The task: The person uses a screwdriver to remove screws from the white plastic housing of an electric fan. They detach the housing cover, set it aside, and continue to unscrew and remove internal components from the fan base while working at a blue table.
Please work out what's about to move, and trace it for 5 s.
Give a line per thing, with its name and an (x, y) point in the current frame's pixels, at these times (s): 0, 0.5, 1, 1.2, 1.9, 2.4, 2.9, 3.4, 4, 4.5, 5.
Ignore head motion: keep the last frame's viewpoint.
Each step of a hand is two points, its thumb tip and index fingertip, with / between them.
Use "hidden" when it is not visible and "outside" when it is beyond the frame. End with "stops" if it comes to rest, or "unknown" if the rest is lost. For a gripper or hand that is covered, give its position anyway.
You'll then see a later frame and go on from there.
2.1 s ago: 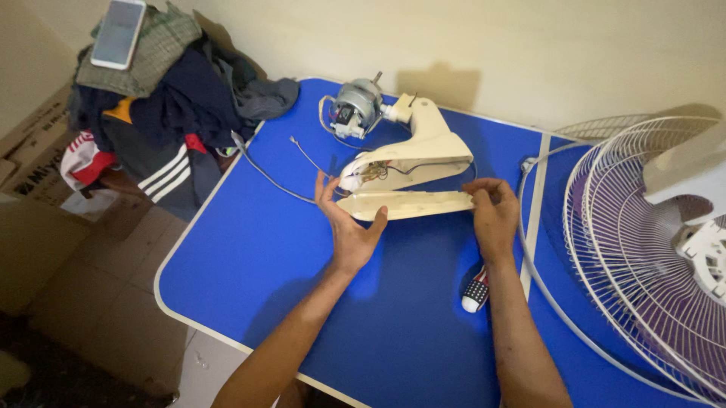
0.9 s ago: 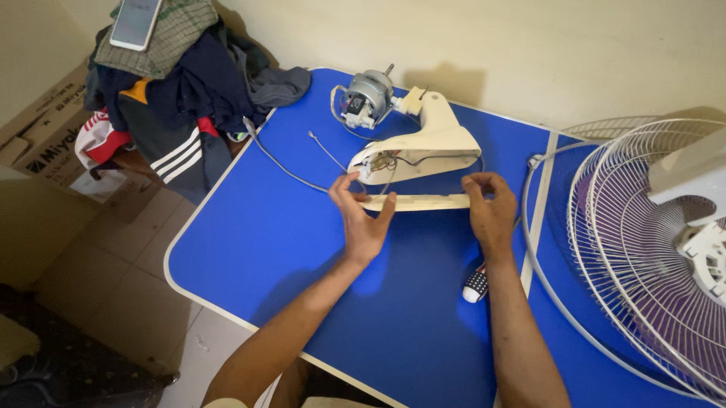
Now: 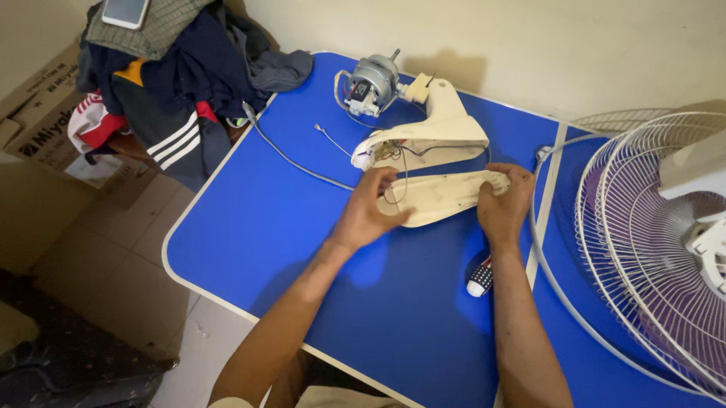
cream plastic cover plate: (442, 196) (445, 196) (446, 197) (447, 196) (453, 188) (414, 170) (372, 176) (573, 171) outside (714, 261) (698, 239)
left hand: (412, 211)/(396, 171) (384, 198)/(384, 184) (362, 175)/(361, 168) (367, 176)/(365, 168) (389, 185)/(387, 172) (343, 166)/(341, 155) (294, 165)/(294, 156) (505, 218)/(512, 122) (707, 293)/outside (690, 272)/outside (655, 222)/(672, 185)
right hand: (488, 186)/(491, 170) (489, 187)/(496, 170) (495, 186)/(502, 167) (496, 183)/(503, 168) (508, 173)/(521, 160) (425, 189)/(456, 148) (394, 209)/(412, 153) (625, 252)/(710, 185) outside outside outside

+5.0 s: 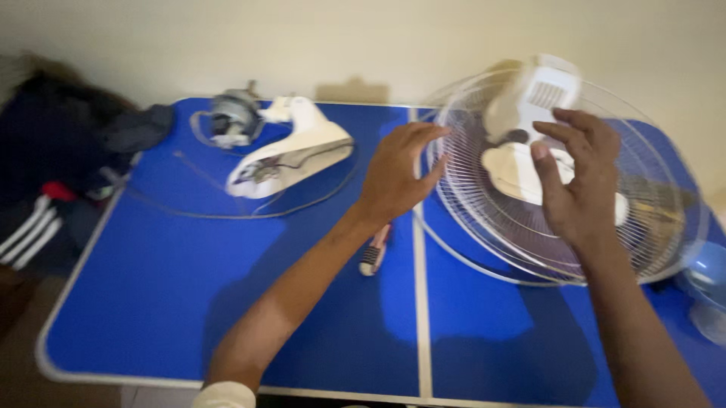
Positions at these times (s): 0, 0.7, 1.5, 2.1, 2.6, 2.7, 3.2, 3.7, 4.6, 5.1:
fan base housing with motor and cord: (295, 147) (285, 143) (273, 139) (276, 141) (280, 142) (278, 142) (274, 142) (281, 145) (273, 144) (275, 144)
screwdriver with flag-patterned handle: (377, 244) (377, 244) (377, 244) (377, 244) (377, 244) (377, 244) (339, 229) (334, 227) (316, 213) (252, 206)
left hand: (445, 163)/(444, 132) (228, 180)/(225, 169) (253, 184)/(194, 160) (236, 179)/(224, 160) (243, 180)/(226, 159) (238, 179)/(222, 157) (241, 181)/(219, 155) (256, 188)/(223, 154) (221, 175)/(206, 154) (222, 175)/(212, 155)
right hand: (536, 151)/(541, 136) (340, 151)/(360, 137) (327, 162)/(338, 126) (325, 162)/(336, 129) (327, 157)/(344, 133) (329, 157)/(351, 130) (343, 190)/(367, 167) (336, 205)/(366, 184) (321, 220)/(327, 201) (261, 223)/(271, 204)

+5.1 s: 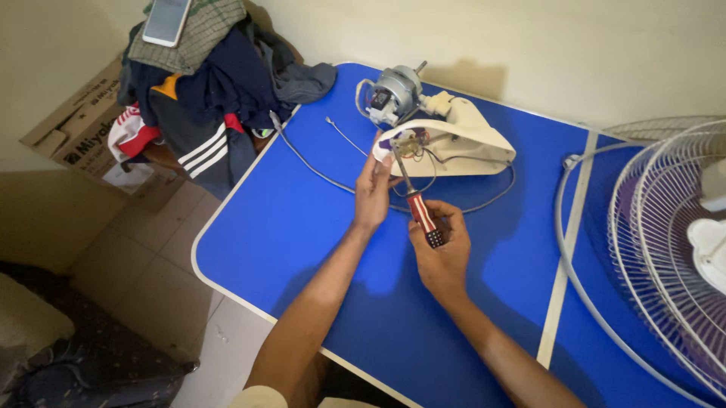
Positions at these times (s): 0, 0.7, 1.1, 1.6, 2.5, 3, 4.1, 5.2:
screwdriver with flag-patterned handle: (417, 205) (423, 208) (423, 209) (424, 207) (433, 196) (425, 200) (425, 192) (429, 189)
left hand: (386, 159)/(380, 134) (375, 157)/(379, 133) (376, 157)/(382, 134) (375, 156)/(382, 134) stops
right hand: (413, 222)/(428, 206) (420, 219)/(429, 207) (422, 218)/(429, 207) (422, 217)/(429, 207) (449, 199)/(436, 200) (420, 216)/(427, 194) (436, 203)/(449, 191) (434, 204)/(463, 180)

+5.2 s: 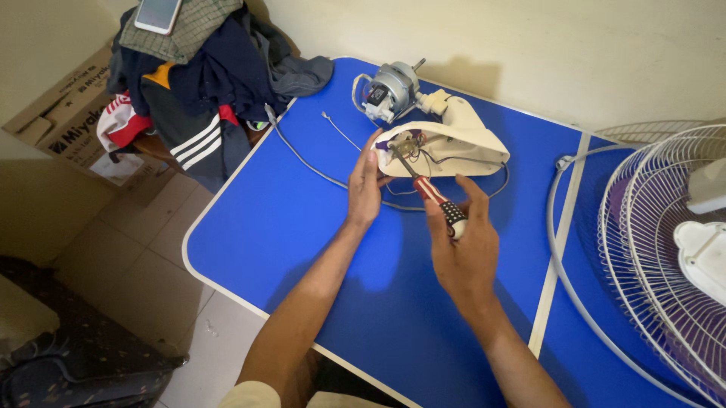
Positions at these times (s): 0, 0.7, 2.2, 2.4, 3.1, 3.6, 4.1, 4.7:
right hand: (432, 204)/(462, 180) (435, 205)/(470, 183) (419, 209)/(462, 181) (415, 209)/(472, 173) (427, 210)/(461, 184) (423, 211)/(457, 184) (422, 210)/(453, 181) (422, 216)/(435, 187)

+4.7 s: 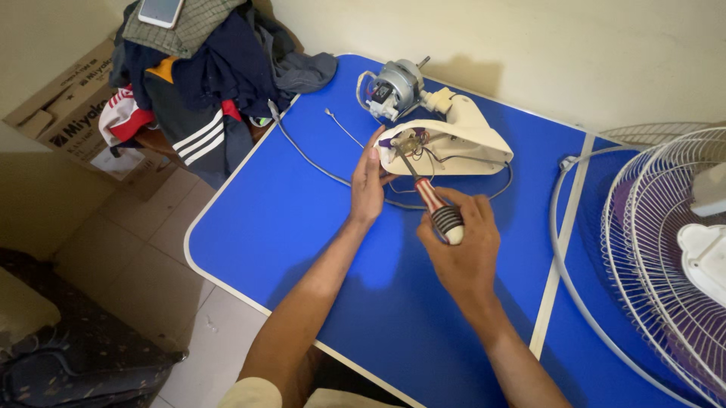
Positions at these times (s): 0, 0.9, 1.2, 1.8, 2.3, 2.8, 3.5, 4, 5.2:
screwdriver with flag-patterned handle: (429, 194) (430, 197) (433, 200) (457, 195) (500, 179) (504, 176) (493, 179) stops
left hand: (371, 148)/(382, 129) (371, 148)/(383, 128) (370, 148)/(381, 128) (370, 149)/(380, 130) (360, 150)/(373, 136) (372, 153)/(387, 145) (370, 149)/(399, 146) stops
right hand: (426, 215)/(440, 186) (427, 222)/(431, 189) (431, 220)/(433, 191) (457, 207)/(459, 187) (498, 190)/(504, 171) (506, 182)/(513, 170) (501, 186)/(506, 175) (499, 186)/(505, 175) (507, 185)/(509, 179)

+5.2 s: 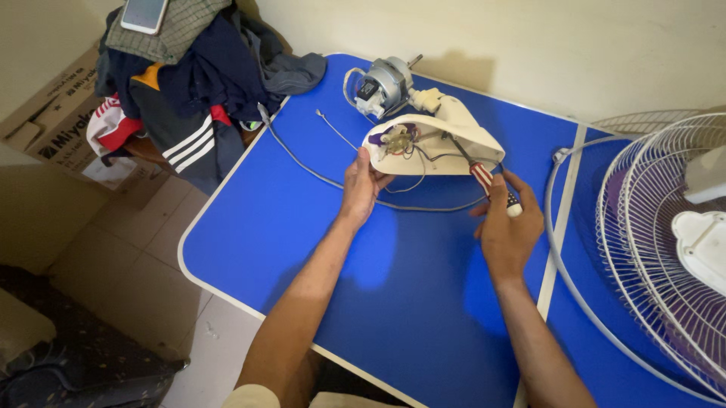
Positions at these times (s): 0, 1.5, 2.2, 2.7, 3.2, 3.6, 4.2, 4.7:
screwdriver with flag-patterned handle: (483, 177) (481, 169) (489, 162) (487, 161) (489, 164) (484, 161) (488, 162) (490, 160)
left hand: (360, 149)/(385, 145) (361, 148)/(389, 144) (382, 155)/(390, 138) stops
right hand: (495, 180)/(498, 173) (478, 176)/(506, 177) (500, 175)/(530, 164) (498, 179)/(527, 161) (496, 180)/(550, 154) (489, 181)/(529, 158) (497, 175)/(548, 154) (506, 176)/(535, 163)

